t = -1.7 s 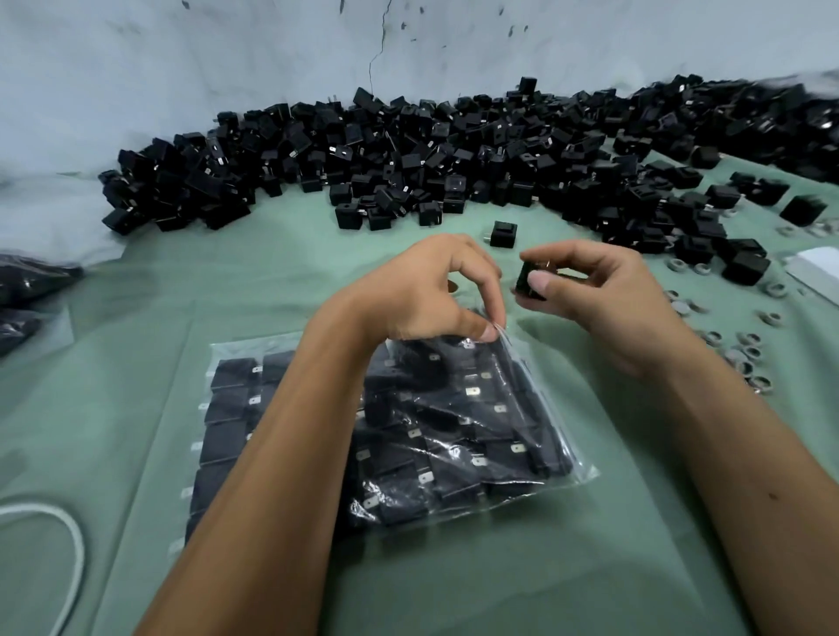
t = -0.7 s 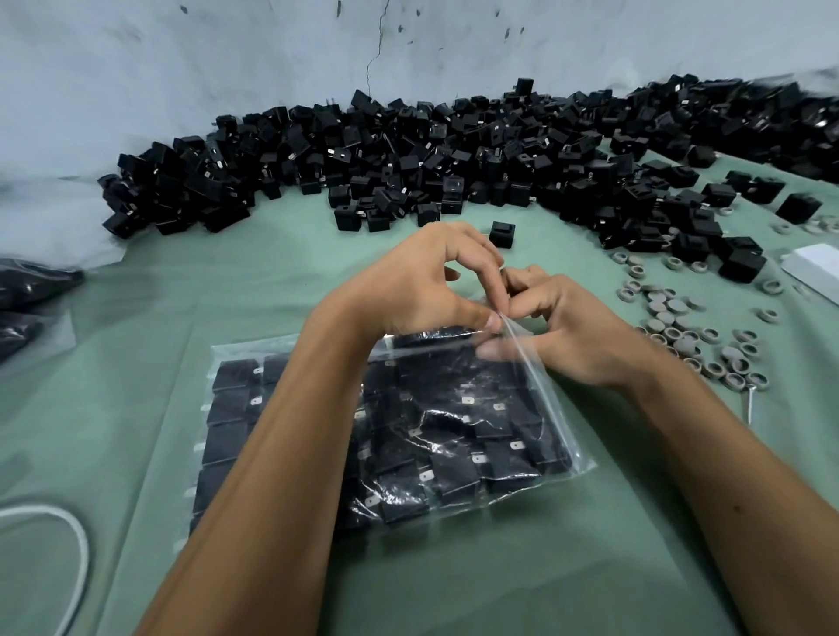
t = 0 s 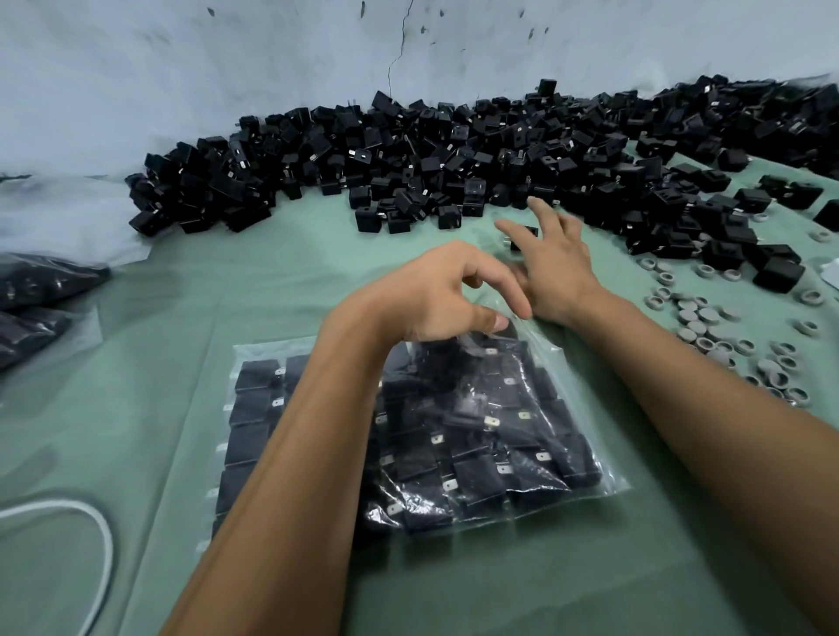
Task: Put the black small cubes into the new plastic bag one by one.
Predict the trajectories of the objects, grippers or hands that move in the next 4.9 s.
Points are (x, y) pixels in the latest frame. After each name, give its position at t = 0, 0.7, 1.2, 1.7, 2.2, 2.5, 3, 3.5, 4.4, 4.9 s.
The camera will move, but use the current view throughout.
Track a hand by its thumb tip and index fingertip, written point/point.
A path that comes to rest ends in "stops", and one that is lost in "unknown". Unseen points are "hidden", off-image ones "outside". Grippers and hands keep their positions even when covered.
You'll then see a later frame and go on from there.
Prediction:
small black cube: (524, 239) (535, 296) hidden hidden hidden hidden hidden hidden hidden hidden
left hand: (503, 323)/(525, 315) (516, 337)/(526, 327) (524, 331)/(533, 316) (522, 326)/(531, 311) (522, 328)/(530, 312) (521, 329)/(530, 316) (475, 288)/(481, 283) (452, 304)/(455, 303) (459, 315)/(463, 306) (458, 311)/(464, 306)
right hand: (507, 263)/(502, 223) (532, 303)/(542, 283) (523, 367)/(510, 336) (496, 361)/(505, 309) (489, 345)/(510, 288) (474, 358)/(485, 300) (476, 356)/(480, 282) (477, 354)/(477, 311) (475, 369)/(463, 325) (472, 362)/(470, 302)

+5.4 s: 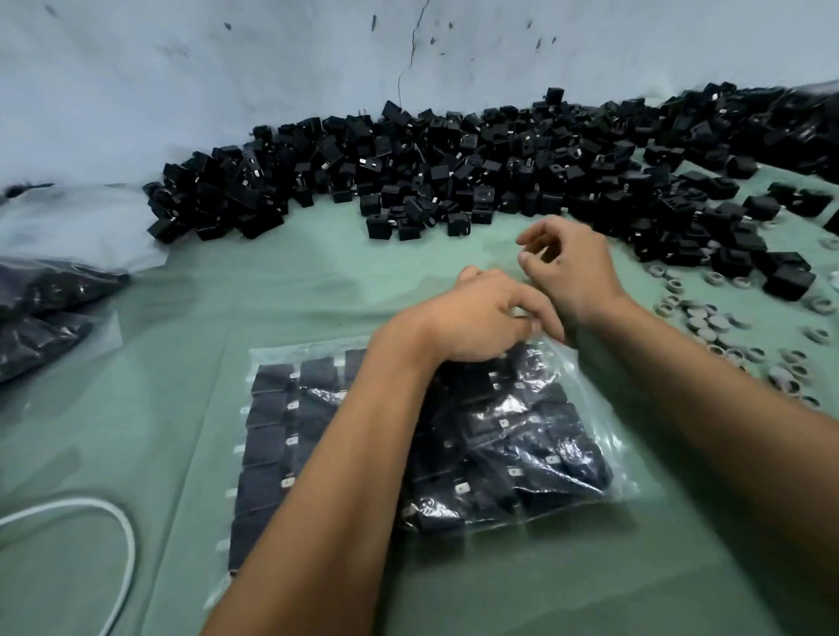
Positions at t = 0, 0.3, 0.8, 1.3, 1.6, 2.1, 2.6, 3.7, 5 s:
clear plastic bag of black cubes: (426, 442) (425, 444) (418, 438) (416, 437) (415, 436) (417, 435) (417, 434) (423, 437) (412, 432)
small black cube: (459, 226) (453, 224) (513, 242) (528, 253) (555, 307) (553, 342) hidden hidden hidden
left hand: (540, 318)/(570, 334) (521, 330)/(553, 350) (520, 340)/(539, 340) (521, 341)/(532, 340) (518, 337)/(525, 335) (523, 336)/(532, 327) (519, 335)/(530, 328) (511, 323)/(524, 313) (478, 303)/(490, 297)
right hand: (520, 256)/(518, 244) (489, 247)/(447, 223) (489, 260)/(495, 228) (511, 264)/(506, 249) (538, 324)/(541, 289) (541, 348)/(535, 316) (521, 353)/(525, 336) (543, 286)/(548, 286) (509, 271)/(501, 275)

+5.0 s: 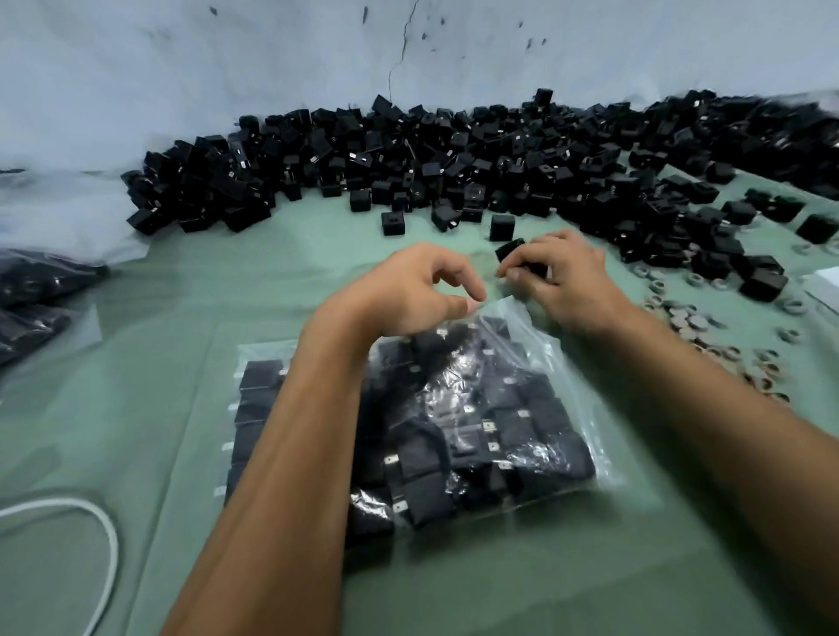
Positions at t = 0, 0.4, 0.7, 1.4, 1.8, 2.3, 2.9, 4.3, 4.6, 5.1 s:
small black cube: (535, 268) (569, 303) (544, 321) hidden hidden hidden hidden hidden hidden hidden
small black cube: (510, 250) (551, 268) (551, 268) (551, 268) (551, 268) (546, 265) (554, 303) hidden hidden hidden
small black cube: (502, 227) (502, 227) (502, 227) (502, 227) (502, 227) (502, 227) (502, 227) (502, 227) (509, 231) (532, 281)
left hand: (479, 303)/(491, 298) (522, 319)/(569, 315) (528, 336)/(530, 329) (491, 257)/(495, 270) (424, 208)/(437, 222) (507, 316)/(552, 320) (516, 324)/(544, 327) (519, 323)/(530, 319) (511, 326)/(523, 321) (510, 332)/(514, 322)
right hand: (508, 272)/(500, 275) (547, 314)/(571, 294) (547, 343)/(536, 316) (530, 353)/(520, 333) (521, 342)/(517, 331) (537, 306)/(535, 257) (547, 314)/(538, 283) (533, 309)/(546, 300) (510, 260)/(508, 210) (523, 272)/(532, 262)

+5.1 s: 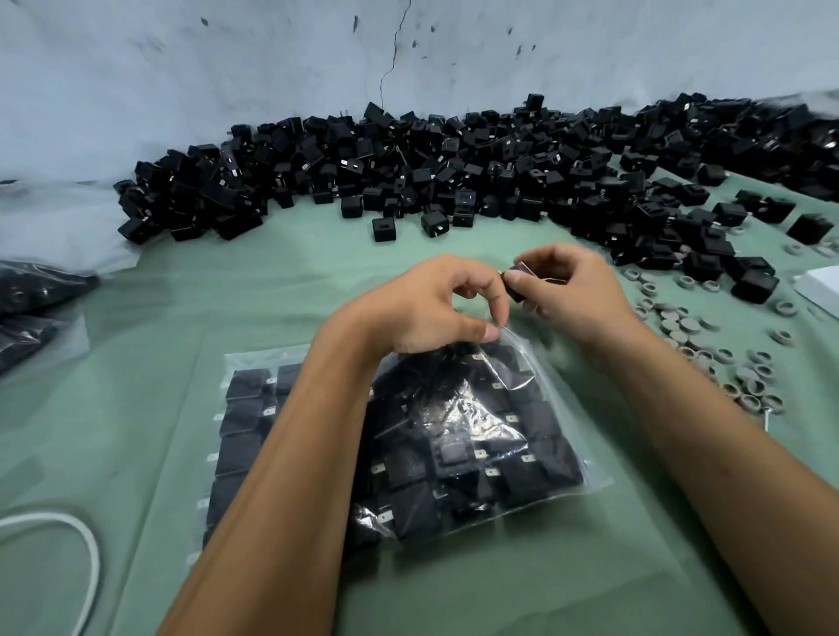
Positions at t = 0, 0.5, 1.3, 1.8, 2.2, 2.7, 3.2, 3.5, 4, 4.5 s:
small black cube: hidden hidden hidden hidden hidden hidden (530, 283) (534, 299) (543, 332) hidden
small black cube: hidden hidden hidden hidden hidden (433, 251) (476, 287) (489, 281) (518, 269) (518, 269)
left hand: (492, 335)/(496, 325) (491, 317)/(493, 312) (492, 317)/(493, 313) (454, 313)/(459, 303) (426, 291)/(428, 286) (426, 291)/(430, 285) (454, 297)/(460, 291) (478, 298)/(496, 293) (504, 327)/(516, 327) (503, 313)/(509, 315)
right hand: (507, 275)/(516, 264) (514, 367)/(506, 337) (502, 372)/(494, 359) (481, 253)/(491, 246) (381, 237)/(394, 177) (435, 265)/(429, 235) (506, 292)/(487, 260) (487, 269)/(477, 255) (546, 309)/(534, 310) (483, 367)/(497, 364)

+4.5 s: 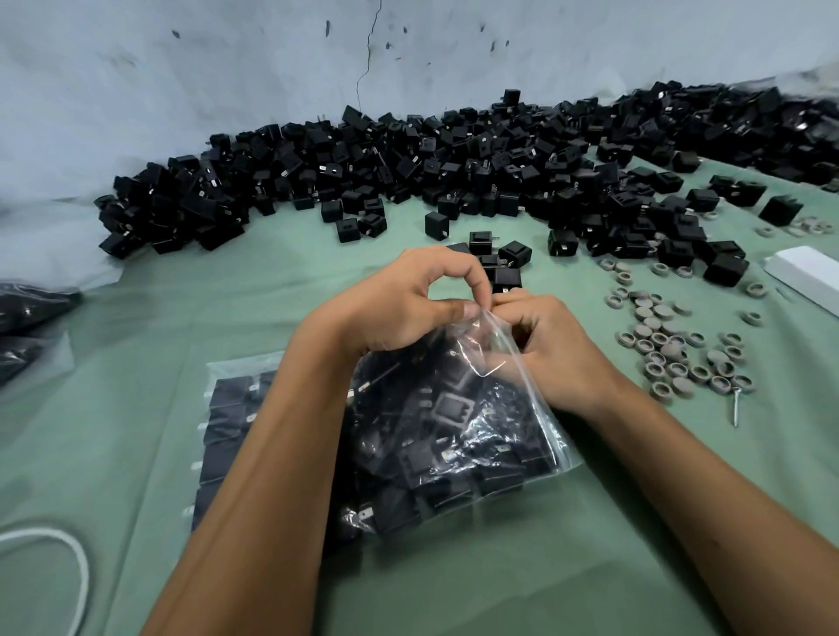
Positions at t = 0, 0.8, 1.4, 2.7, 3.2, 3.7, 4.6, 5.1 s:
small black cube: (506, 279) (526, 308) (493, 345) hidden hidden hidden hidden hidden
small black cube: (486, 265) (486, 265) (486, 265) (486, 265) (491, 264) (499, 311) hidden hidden
left hand: (476, 310)/(481, 311) (481, 320)/(497, 317) (475, 313)/(481, 311) (477, 315)/(486, 312) (454, 300)/(490, 293) (451, 301)/(480, 290) (475, 306)/(483, 303) (477, 303)/(487, 300)
right hand: (459, 363)/(470, 359) (502, 321)/(506, 297) (494, 352)/(482, 313) (479, 320)/(481, 268) (492, 296)/(467, 271) (490, 329)/(487, 300) (492, 359)/(476, 294) (477, 363)/(474, 288)

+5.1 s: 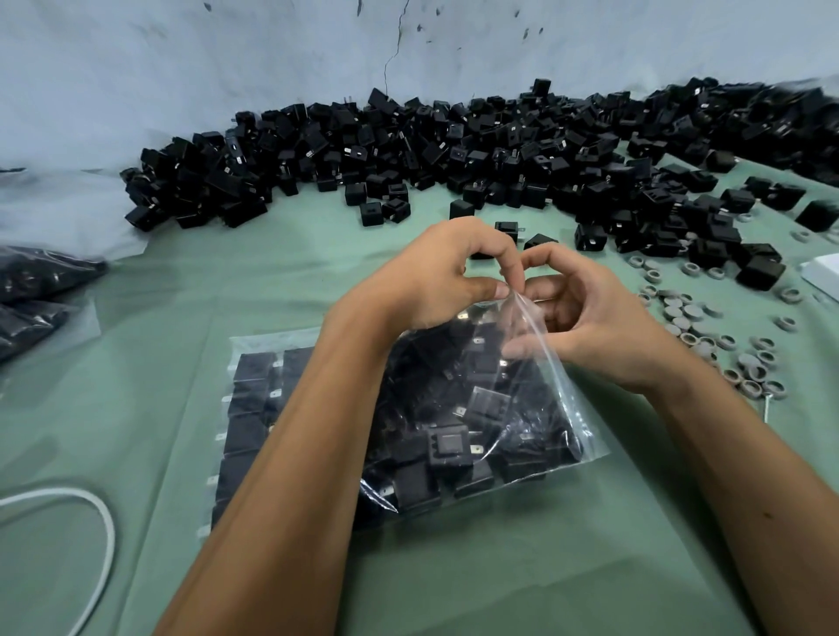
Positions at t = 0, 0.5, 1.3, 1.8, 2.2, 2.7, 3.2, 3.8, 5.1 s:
small black cube: (540, 243) (540, 243) (539, 308) hidden hidden hidden hidden hidden hidden
small black cube: (486, 238) (486, 238) (486, 238) (486, 238) (486, 238) (486, 238) (486, 238) (516, 236) hidden
left hand: (507, 291)/(517, 288) (499, 310)/(512, 309) (502, 311)/(511, 310) (505, 299)/(518, 296) (506, 298)/(520, 295) (511, 303)/(525, 300) (504, 312)/(509, 306) (500, 316)/(506, 309) (505, 293)/(514, 286)
right hand: (505, 351)/(505, 276) (541, 288)/(543, 271) (513, 322)/(538, 287) (501, 347)/(506, 280) (482, 334)/(496, 286) (481, 330)/(493, 279) (516, 259)/(509, 248) (504, 242)/(498, 227) (486, 306)/(509, 297)

